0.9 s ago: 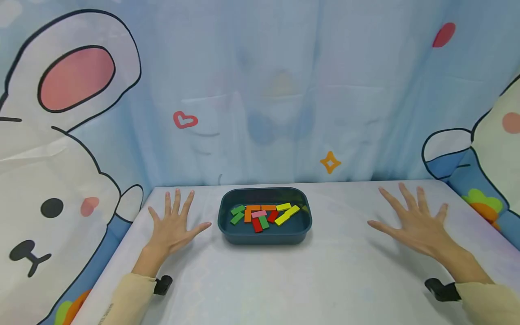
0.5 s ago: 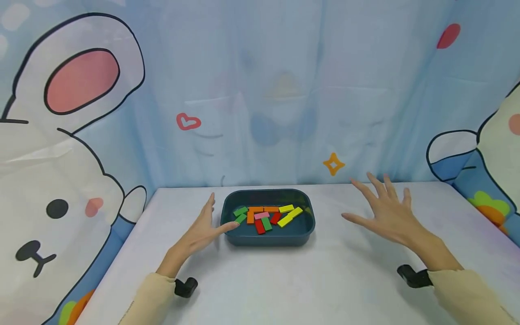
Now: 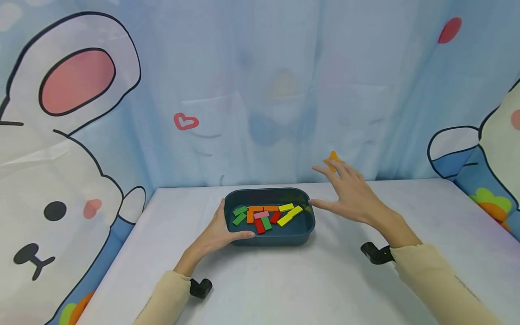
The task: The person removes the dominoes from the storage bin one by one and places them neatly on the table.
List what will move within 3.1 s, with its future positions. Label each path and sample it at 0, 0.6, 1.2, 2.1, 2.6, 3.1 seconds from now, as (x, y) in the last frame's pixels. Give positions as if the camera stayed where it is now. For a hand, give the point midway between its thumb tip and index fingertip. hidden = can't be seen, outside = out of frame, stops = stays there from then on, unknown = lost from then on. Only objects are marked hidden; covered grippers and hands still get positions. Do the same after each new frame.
right hand: (325, 185) (300, 194) (292, 209) (293, 221) stops

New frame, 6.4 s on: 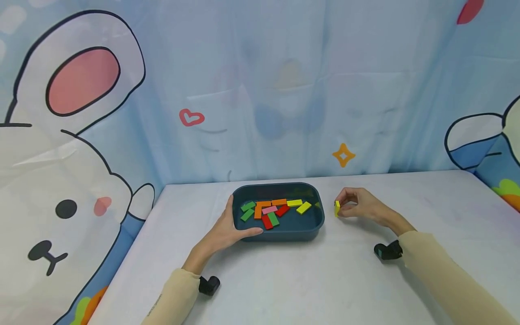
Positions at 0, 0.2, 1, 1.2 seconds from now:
right hand: (349, 208) (348, 208) (361, 198) (351, 183)

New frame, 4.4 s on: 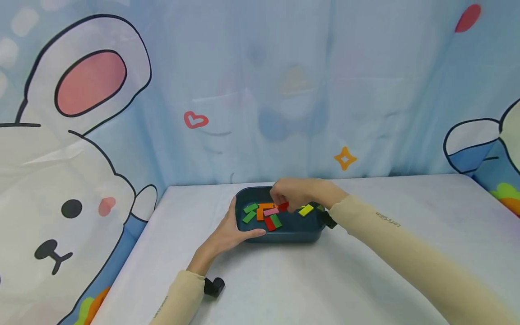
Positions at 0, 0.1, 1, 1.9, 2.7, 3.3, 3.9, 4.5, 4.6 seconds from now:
red domino: (283, 207) (290, 203) (355, 199) (348, 211) (347, 211) (347, 211) (347, 211) hidden hidden
right hand: (298, 209) (303, 206) (366, 196) (358, 208) (358, 208) (371, 209) (346, 177) (307, 196) (307, 197)

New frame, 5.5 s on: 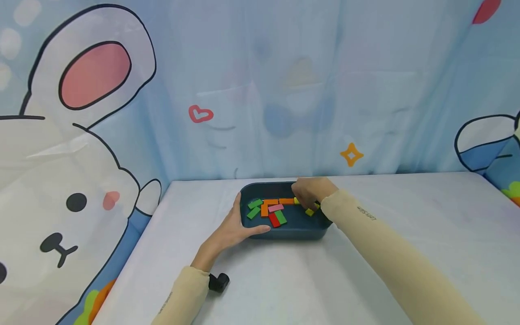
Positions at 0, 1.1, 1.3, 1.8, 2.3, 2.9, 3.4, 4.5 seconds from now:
yellow domino: (310, 211) (310, 212) (311, 213) (306, 206) (328, 198) (380, 199) (373, 203) (365, 210)
right hand: (322, 209) (319, 212) (318, 212) (315, 206) (339, 195) (389, 195) (383, 200) (374, 207)

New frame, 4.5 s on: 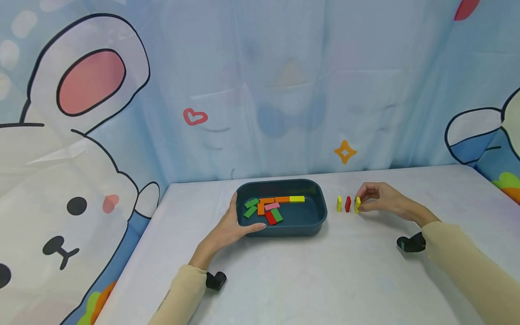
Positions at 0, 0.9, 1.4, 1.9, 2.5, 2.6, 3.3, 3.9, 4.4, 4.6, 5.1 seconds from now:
right hand: (368, 203) (367, 201) (385, 178) (347, 151) (304, 179) (301, 188) (310, 200) (308, 202) (308, 205) stops

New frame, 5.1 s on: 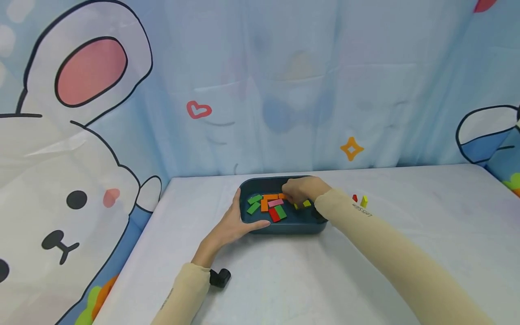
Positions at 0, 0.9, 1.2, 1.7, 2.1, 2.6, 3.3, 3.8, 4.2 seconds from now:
yellow domino: (303, 205) (296, 194) (336, 174) (378, 191) (374, 201) stops
right hand: (310, 205) (310, 193) (349, 173) (389, 187) (383, 197) (382, 201) (390, 200) (394, 172) (340, 167)

